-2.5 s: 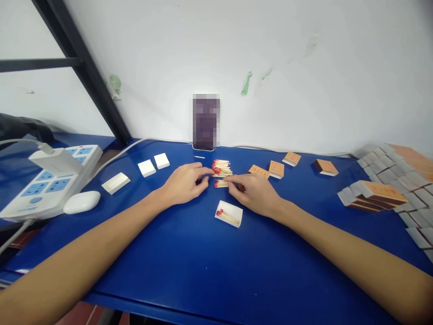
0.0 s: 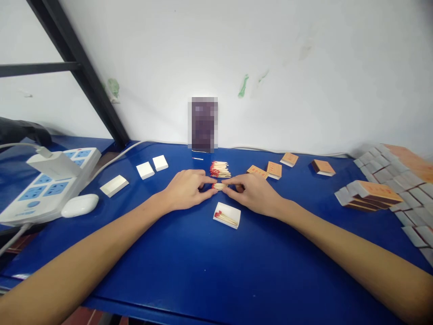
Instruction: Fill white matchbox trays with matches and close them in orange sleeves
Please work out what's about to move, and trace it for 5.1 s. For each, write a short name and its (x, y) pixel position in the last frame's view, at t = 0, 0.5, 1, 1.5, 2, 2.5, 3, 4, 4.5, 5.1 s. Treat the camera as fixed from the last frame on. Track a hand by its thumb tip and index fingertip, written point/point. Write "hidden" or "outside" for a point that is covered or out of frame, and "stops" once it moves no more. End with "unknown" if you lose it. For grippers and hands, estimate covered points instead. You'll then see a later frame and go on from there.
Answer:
small bunch of red-tipped matches: (219, 186) (220, 190) (221, 190) (221, 189) (222, 190) (226, 207) (230, 211) hidden hidden hidden
left hand: (217, 189)/(218, 183) (217, 190)/(215, 191) (218, 190)/(215, 191) (216, 190)/(212, 191) (215, 191)/(214, 187) (221, 207)/(217, 208) (225, 211)/(226, 200) (221, 211)/(214, 209) stops
right hand: (225, 188)/(219, 188) (227, 191)/(226, 199) (226, 190)/(227, 198) (228, 191)/(228, 193) (228, 191)/(230, 193) (233, 210)/(250, 223) (230, 211)/(242, 215) (230, 215)/(232, 215) (232, 213)/(231, 214) (231, 209)/(232, 215)

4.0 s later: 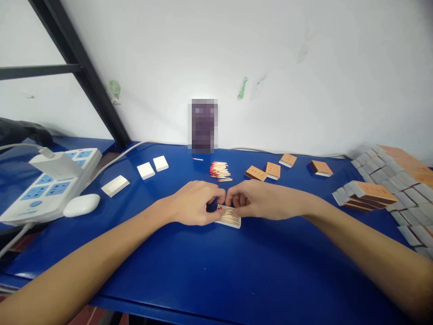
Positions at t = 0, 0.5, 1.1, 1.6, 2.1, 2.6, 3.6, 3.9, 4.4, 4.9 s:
left hand: (222, 211)/(214, 209) (223, 212)/(214, 209) (221, 211)/(215, 209) (222, 207)/(218, 208) (221, 202)/(219, 208) (220, 203)/(219, 207) (209, 183)/(213, 178) stops
right hand: (230, 215)/(232, 215) (232, 213)/(231, 214) (231, 209)/(232, 214) (241, 212)/(249, 217) (248, 216)/(255, 221) (237, 207)/(242, 210) (231, 182)/(228, 183) (231, 182)/(229, 183) (230, 182)/(228, 185) (228, 184)/(228, 187)

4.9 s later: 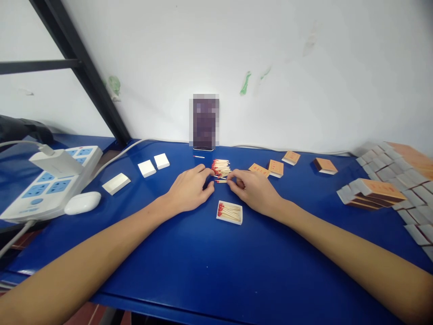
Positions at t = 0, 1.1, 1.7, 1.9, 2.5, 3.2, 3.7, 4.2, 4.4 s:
left hand: (213, 182)/(215, 176) (217, 186)/(217, 186) (218, 186)/(215, 186) (216, 186)/(214, 181) (215, 185)/(218, 179) (218, 188)/(222, 178) (218, 188)/(223, 179) (211, 180)/(214, 175) (212, 179)/(215, 175)
right hand: (230, 182)/(229, 185) (230, 180)/(226, 181) (226, 179)/(226, 183) (229, 177)/(232, 181) (231, 173)/(231, 177) (233, 176)/(232, 182) (231, 177)/(231, 183) stops

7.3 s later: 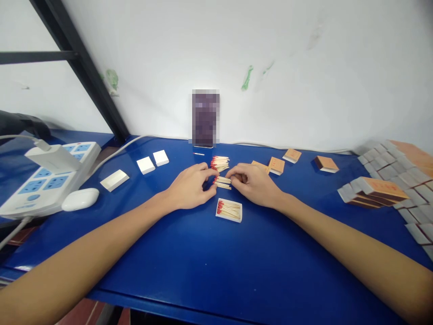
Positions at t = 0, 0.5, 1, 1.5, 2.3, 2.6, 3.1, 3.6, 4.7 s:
left hand: (215, 185)/(220, 177) (211, 178)/(219, 177) (212, 182)/(219, 178) (213, 181)/(218, 177) (213, 181)/(219, 178) (213, 181)/(219, 177) (216, 180)/(220, 177) (222, 184)/(221, 183) (219, 187)/(215, 185)
right hand: (233, 178)/(227, 181) (226, 184)/(224, 179) (225, 186)/(224, 179) (226, 182)/(224, 178) (226, 180)/(225, 178) (226, 179)/(225, 178) (226, 177)/(225, 181) (226, 185)/(221, 185) (229, 187)/(236, 194)

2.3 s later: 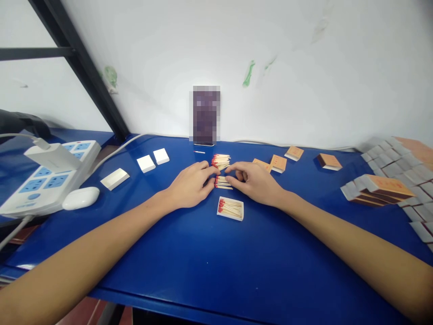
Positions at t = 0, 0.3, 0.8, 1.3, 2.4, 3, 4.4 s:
small bunch of red-tipped matches: (223, 182) (223, 182) (224, 182) (223, 183) (225, 184) (229, 186) (231, 207)
left hand: (214, 179)/(220, 176) (215, 179)/(220, 175) (217, 178)/(221, 175) (223, 183)/(222, 181) (220, 185)/(216, 184) (210, 189)/(218, 190) (220, 210)/(221, 204)
right hand: (227, 178)/(226, 176) (227, 177)/(226, 176) (228, 175)/(226, 179) (227, 183)/(222, 184) (230, 186)/(237, 192) (236, 190)/(246, 195) (241, 205)/(245, 213)

